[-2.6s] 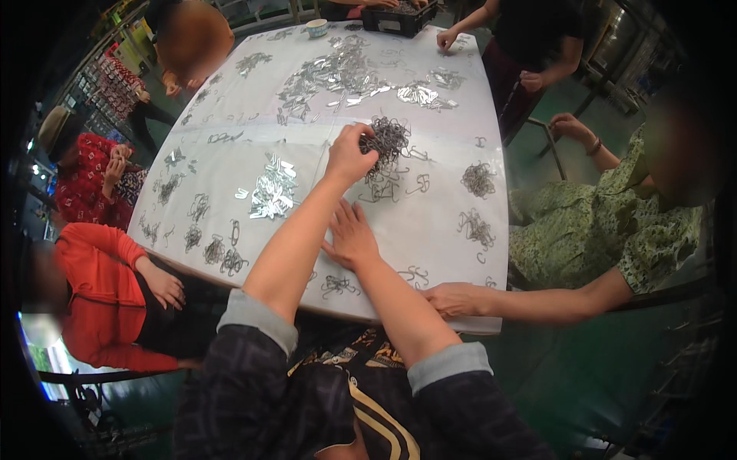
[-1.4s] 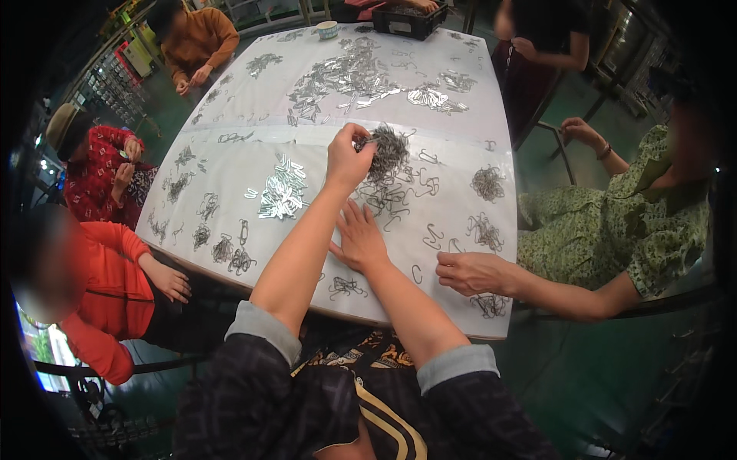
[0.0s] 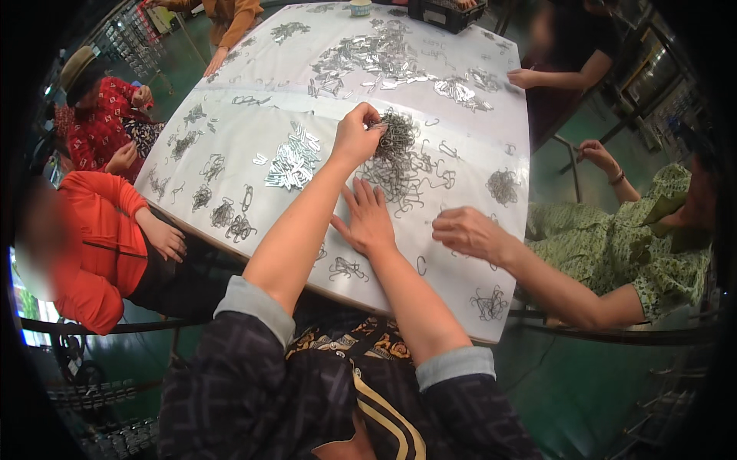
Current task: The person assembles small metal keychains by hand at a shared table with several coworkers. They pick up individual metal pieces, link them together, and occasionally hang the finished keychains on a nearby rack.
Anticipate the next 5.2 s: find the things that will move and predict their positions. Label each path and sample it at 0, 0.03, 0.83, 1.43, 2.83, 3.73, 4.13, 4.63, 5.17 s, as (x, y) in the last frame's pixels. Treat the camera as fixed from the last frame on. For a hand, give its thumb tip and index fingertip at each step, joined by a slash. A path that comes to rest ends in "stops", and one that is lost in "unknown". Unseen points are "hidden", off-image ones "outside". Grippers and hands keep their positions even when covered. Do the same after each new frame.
tangled clump of wire hooks: (395, 132) (394, 130) (373, 150) (389, 149) (370, 143) stops
left hand: (384, 125)/(375, 120) (383, 123)/(374, 118) (345, 98)/(346, 89) (400, 178)/(401, 149) (233, 209)/(227, 214) (228, 221)/(227, 224) (251, 204)/(249, 207) (256, 199)/(255, 198) (233, 216)/(231, 219)

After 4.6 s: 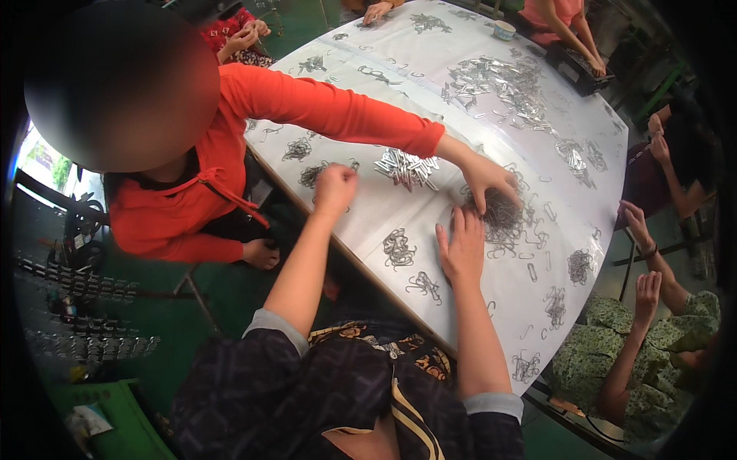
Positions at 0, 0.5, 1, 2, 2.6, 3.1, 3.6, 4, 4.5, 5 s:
left hand: (360, 175)/(358, 173) (325, 179)/(322, 180) (317, 173)/(317, 173) (326, 156)/(330, 156) (325, 159)/(327, 161) (330, 161)/(330, 160) (331, 145)/(332, 150) (322, 150)/(321, 152) (373, 165)/(376, 159) (326, 179)/(323, 181)

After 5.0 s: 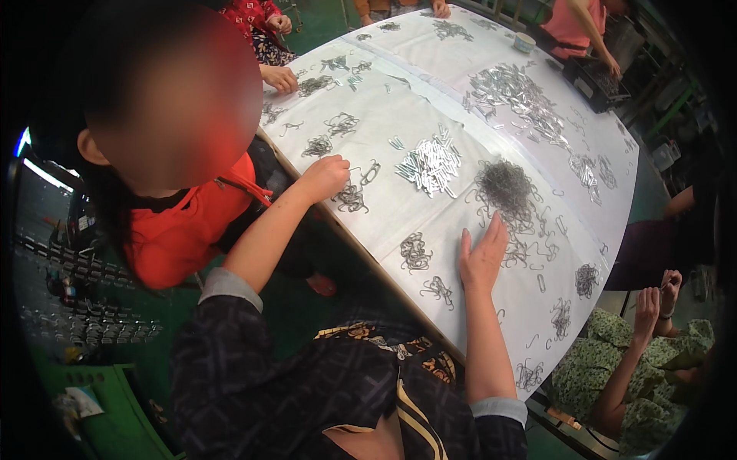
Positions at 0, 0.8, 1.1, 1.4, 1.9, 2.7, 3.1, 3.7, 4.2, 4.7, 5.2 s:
left hand: (341, 180)/(339, 181) (369, 166)/(369, 166) (461, 194)/(459, 187) (354, 167)/(340, 161) (330, 168)/(326, 158) (328, 162)/(327, 158) (327, 163)/(328, 159) (341, 177)/(327, 153) (351, 183)/(349, 169) (423, 298)/(424, 293) (437, 301)/(446, 285)
right hand: (466, 234)/(497, 214) (464, 234)/(489, 214) (482, 237)/(513, 220) (474, 235)/(505, 216) (474, 234)/(504, 216) unknown

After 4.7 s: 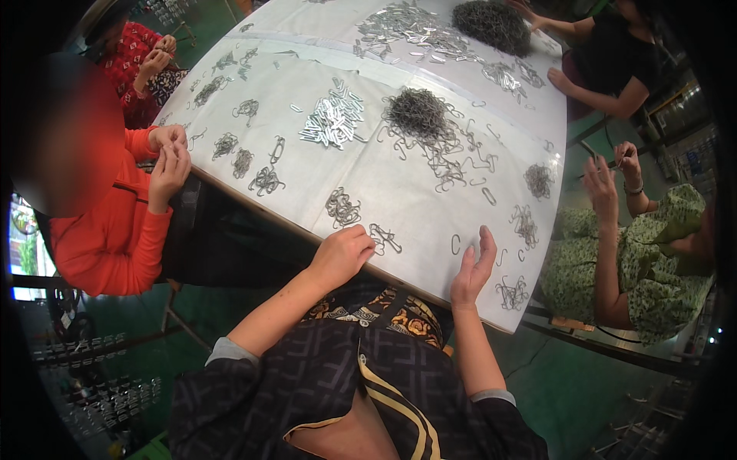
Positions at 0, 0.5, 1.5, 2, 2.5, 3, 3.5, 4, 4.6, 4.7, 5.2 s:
small loose bunch of wire hooks: (383, 239) (383, 239) (383, 239) (383, 239) (414, 245) (422, 251) (430, 256) (438, 261) (453, 248) (461, 247) (465, 250)
small dense bunch of wire hooks: (342, 207) (342, 207) (342, 207) (342, 207) (342, 207) (342, 207) (342, 207) (355, 211) (388, 227) (393, 230) (420, 243)
single wire hook: (456, 244) (456, 244) (456, 244) (456, 244) (456, 244) (476, 246) (499, 248) stops
left hand: (370, 251)/(368, 245) (385, 249)/(388, 229) (414, 252)/(417, 239) (433, 235)/(444, 223) (400, 250)/(413, 229) (439, 289)/(453, 256) (442, 288)/(458, 258) (372, 219)/(367, 188) (411, 236)/(415, 212) (424, 244)/(431, 222) (306, 181)/(293, 164)
right hand: (471, 248)/(485, 229) (461, 246)/(470, 227) (455, 254)/(478, 233) (478, 272)/(501, 253) (411, 268)/(438, 236) (454, 252)/(484, 234) (483, 249)/(513, 242) (447, 257)/(466, 233) (454, 253)/(456, 237) (462, 253)/(463, 238) (464, 253)/(470, 240)

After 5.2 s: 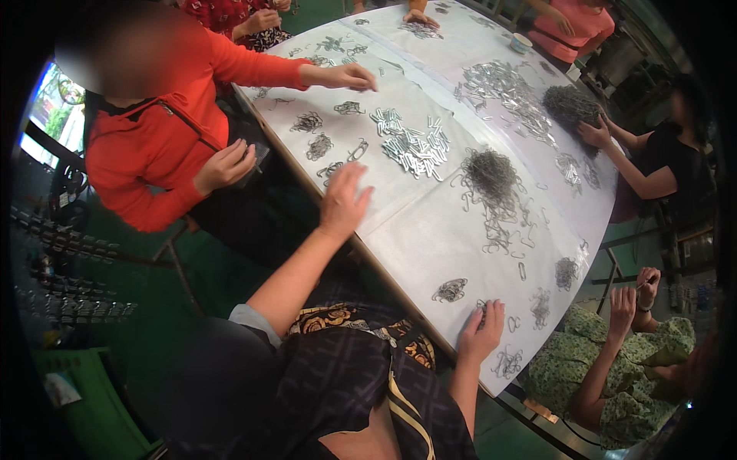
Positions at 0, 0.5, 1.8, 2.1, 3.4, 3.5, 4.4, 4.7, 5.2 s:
small bunch of dark wire hooks: (332, 174) (381, 206) (408, 244) stops
few linked wire hooks: (358, 151) (358, 151) (371, 200) (368, 200) (374, 199) hidden hidden hidden hidden
left hand: (372, 192)/(368, 172) (390, 224)/(393, 204) (355, 204)/(350, 205) (350, 199)/(345, 198) (401, 177)/(389, 168) (376, 195)/(366, 185) (360, 189)/(358, 186) (359, 187)/(358, 182) (484, 341)/(492, 336)
right hand: (480, 312)/(490, 303) (479, 312)/(490, 303) (478, 312)/(489, 304) (479, 312)/(489, 304) (477, 310)/(487, 303) (478, 310)/(489, 302) (470, 318)/(485, 308) (507, 359)/(523, 354) (519, 363)/(523, 342)

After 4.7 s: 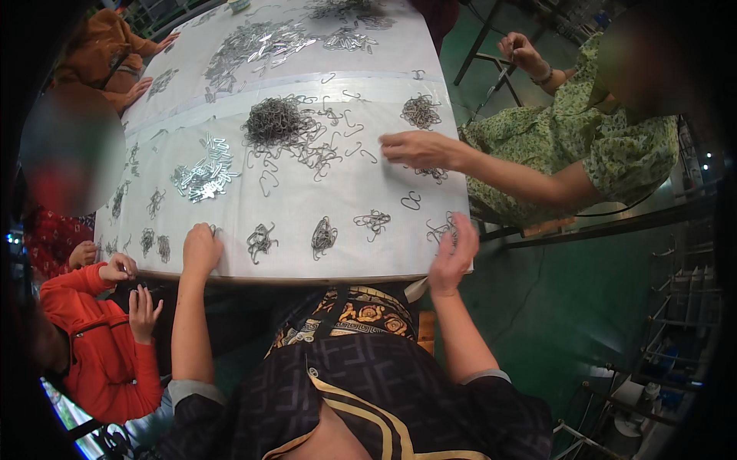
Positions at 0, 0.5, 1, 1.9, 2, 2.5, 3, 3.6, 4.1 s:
left hand: (212, 239)/(208, 237) (409, 241)/(411, 230) (273, 182)/(274, 183) (413, 225)/(414, 220) (401, 217)/(404, 212) (271, 212)/(271, 212) (223, 179)/(223, 178) (205, 228)/(208, 225) (214, 228)/(215, 228)
right hand: (444, 234)/(454, 215) (457, 228)/(449, 204) (438, 226)/(447, 207) (439, 232)/(444, 214) (441, 232)/(445, 213) (442, 225)/(446, 209) (442, 218)/(447, 204) (392, 200)/(395, 181) (245, 200)/(243, 198)

